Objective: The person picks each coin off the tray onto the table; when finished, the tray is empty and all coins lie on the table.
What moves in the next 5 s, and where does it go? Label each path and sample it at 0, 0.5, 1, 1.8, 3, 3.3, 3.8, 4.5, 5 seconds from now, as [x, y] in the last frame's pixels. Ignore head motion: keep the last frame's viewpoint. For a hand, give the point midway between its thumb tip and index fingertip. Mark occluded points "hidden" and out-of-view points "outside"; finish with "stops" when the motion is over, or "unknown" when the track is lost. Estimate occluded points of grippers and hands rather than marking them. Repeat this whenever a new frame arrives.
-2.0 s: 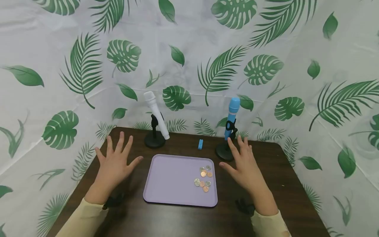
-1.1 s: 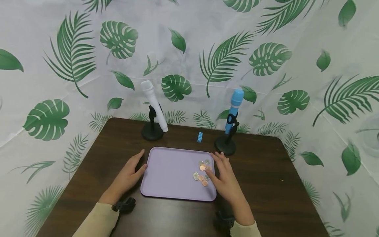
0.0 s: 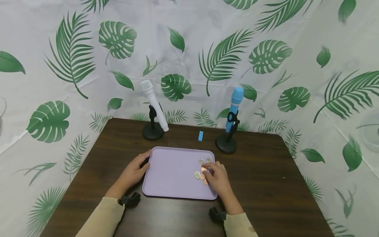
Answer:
copper coin: [204, 169] [208, 166] [233, 159] [227, 161] [226, 160] [225, 161] hidden hidden hidden
right hand: [204, 169] [210, 167] [236, 159] [229, 160] [229, 159] [228, 159] [223, 156] [209, 164] [211, 165]

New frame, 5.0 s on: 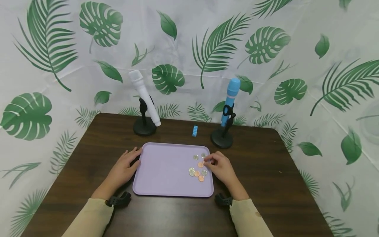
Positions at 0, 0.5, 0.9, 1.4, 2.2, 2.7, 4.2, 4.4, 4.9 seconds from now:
copper coin: [205, 163] [205, 163] [206, 162] [223, 151] [227, 157] stops
right hand: [206, 162] [206, 163] [209, 163] [226, 150] [230, 156] [228, 157] [193, 174] stops

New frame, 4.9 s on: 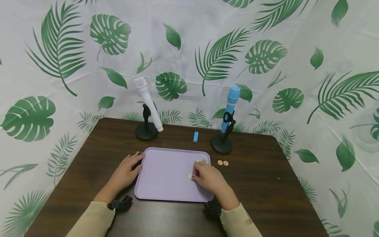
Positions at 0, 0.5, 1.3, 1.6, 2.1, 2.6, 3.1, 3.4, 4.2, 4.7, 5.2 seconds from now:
silver coin: [193, 174] [203, 162] [236, 164] [235, 162] [234, 164] stops
right hand: [194, 178] [206, 166] [239, 163] [237, 163] [237, 164] [235, 165] [238, 162] [240, 160] [211, 177] [207, 179] [207, 178]

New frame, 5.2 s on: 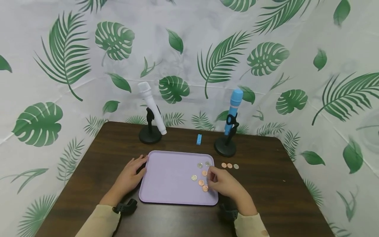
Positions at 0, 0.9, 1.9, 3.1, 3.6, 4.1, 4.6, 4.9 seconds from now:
silver coin: [209, 180] [247, 164] [244, 166] stops
copper coin: [205, 188] [205, 188] [205, 188] [205, 188] [205, 188] [205, 188] [208, 187] [212, 181]
right hand: [211, 181] [248, 163] [247, 164] [247, 167] [235, 163] [207, 186] [210, 186] [213, 180]

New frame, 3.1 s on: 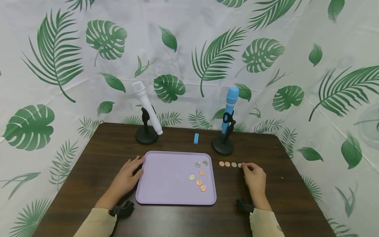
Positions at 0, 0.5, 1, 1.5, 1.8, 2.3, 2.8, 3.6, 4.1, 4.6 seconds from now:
copper coin: [203, 188] [203, 188] [203, 187] [206, 186] [209, 180] [250, 162] [254, 163] [248, 166] stops
right hand: [245, 165] [233, 161] [205, 185] [207, 186] [211, 179] [253, 161] [256, 163] [250, 165] stops

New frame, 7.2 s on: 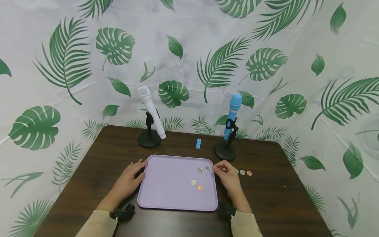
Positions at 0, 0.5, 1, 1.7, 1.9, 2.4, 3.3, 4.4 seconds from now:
copper coin: [213, 168] [226, 171] [224, 174] stops
right hand: [215, 167] [229, 171] [226, 172] [226, 175] [226, 175] [226, 176] [209, 178] [202, 191]

